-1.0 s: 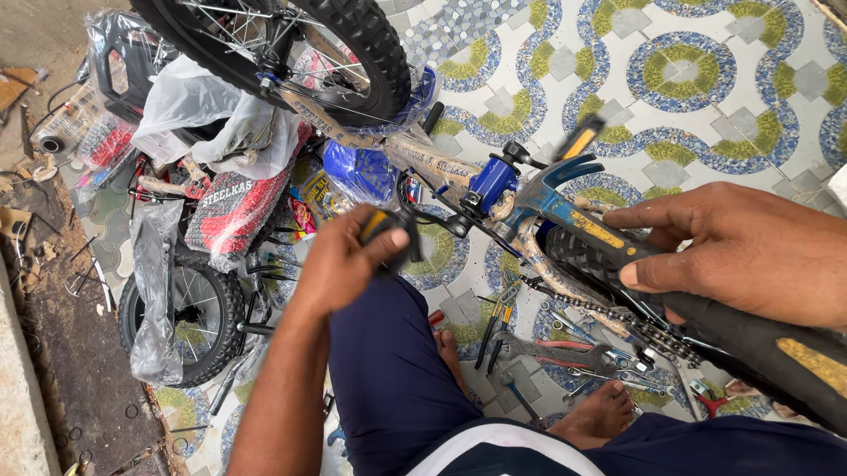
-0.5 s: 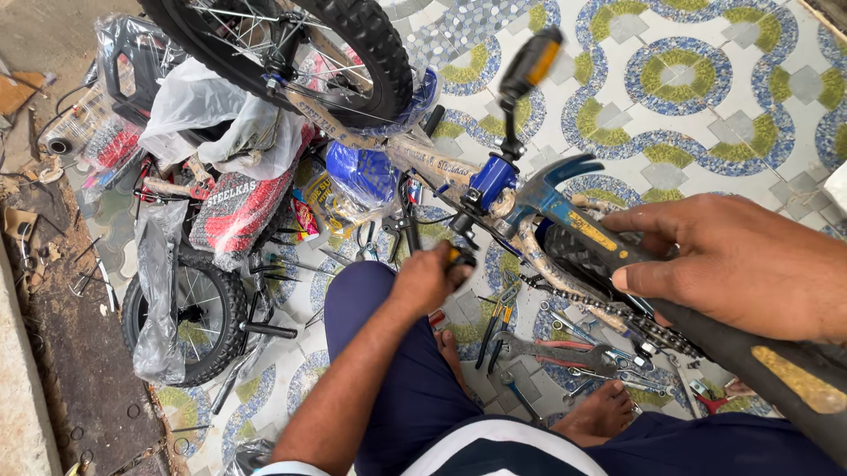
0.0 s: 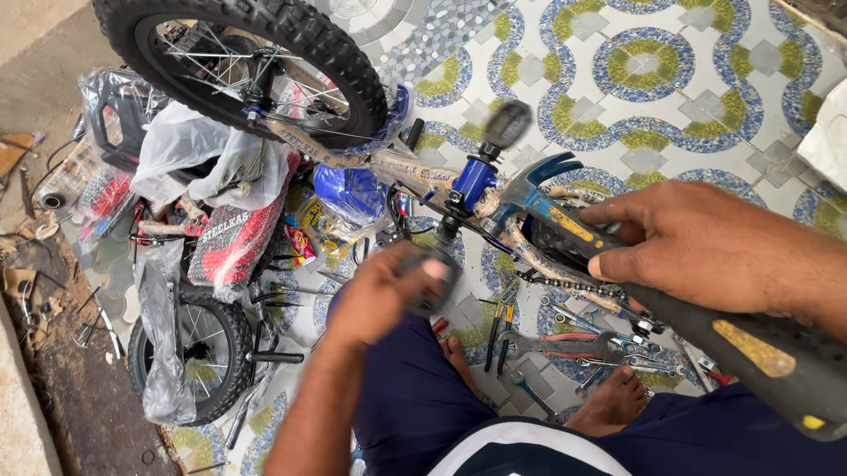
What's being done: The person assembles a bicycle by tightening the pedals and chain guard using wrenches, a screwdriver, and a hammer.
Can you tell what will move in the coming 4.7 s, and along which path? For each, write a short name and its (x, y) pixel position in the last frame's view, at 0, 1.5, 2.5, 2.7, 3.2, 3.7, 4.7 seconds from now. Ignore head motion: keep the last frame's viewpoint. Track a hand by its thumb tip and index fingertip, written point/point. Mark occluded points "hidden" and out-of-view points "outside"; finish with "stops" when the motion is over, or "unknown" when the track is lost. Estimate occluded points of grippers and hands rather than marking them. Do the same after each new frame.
black bicycle pedal with orange reflector: (431, 280) (472, 297) (402, 253) (475, 290) (384, 253) (477, 291) (470, 283)
left hand: (444, 271)/(441, 270) (486, 301)/(456, 295) (420, 245)/(399, 233) (486, 292)/(459, 287) (396, 251)/(379, 252) (486, 290)/(464, 293) (474, 245)/(462, 259)
right hand: (604, 270)/(597, 219) (588, 272)/(583, 220) (584, 269)/(585, 219) (585, 267)/(586, 220) (597, 271)/(597, 223) (592, 266)/(596, 219) (587, 276)/(593, 221)

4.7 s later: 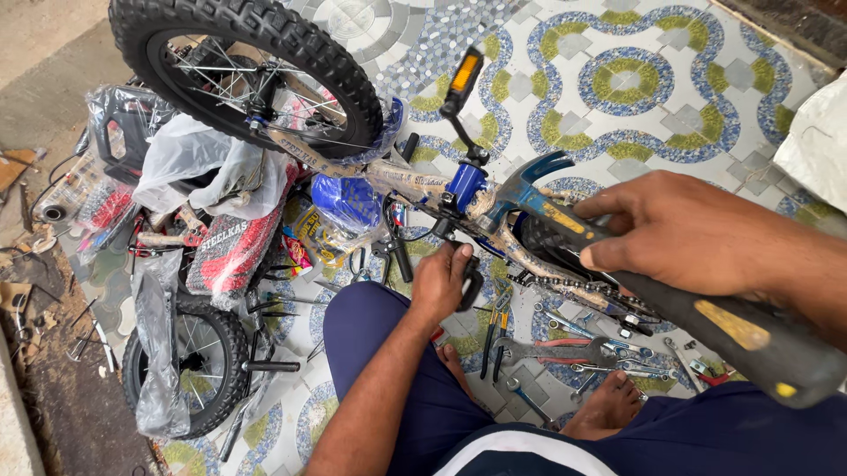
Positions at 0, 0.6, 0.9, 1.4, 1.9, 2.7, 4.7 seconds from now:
blue claw hammer with black and yellow handle: (651, 278) (636, 314) (644, 226) (656, 274) (632, 281) (635, 281) (592, 346)
small blue bicycle with paper-wrapped frame: (434, 190) (434, 190) (434, 190) (434, 190) (434, 190) (434, 190) (504, 194)
black bicycle pedal with orange reflector: (467, 282) (468, 280) (470, 283) (469, 283) (467, 286) (453, 273) (409, 232)
left hand: (471, 244)/(459, 260) (471, 243)/(461, 260) (471, 244)/(461, 261) (471, 244)/(461, 258) (482, 284)/(466, 279) (465, 279)/(451, 263) (347, 74)/(341, 75)
right hand: (579, 261)/(583, 213) (576, 280)/(574, 222) (621, 222)/(645, 190) (609, 251)/(609, 189) (568, 265)/(575, 217) (574, 264)/(580, 221) (683, 282)/(655, 296)

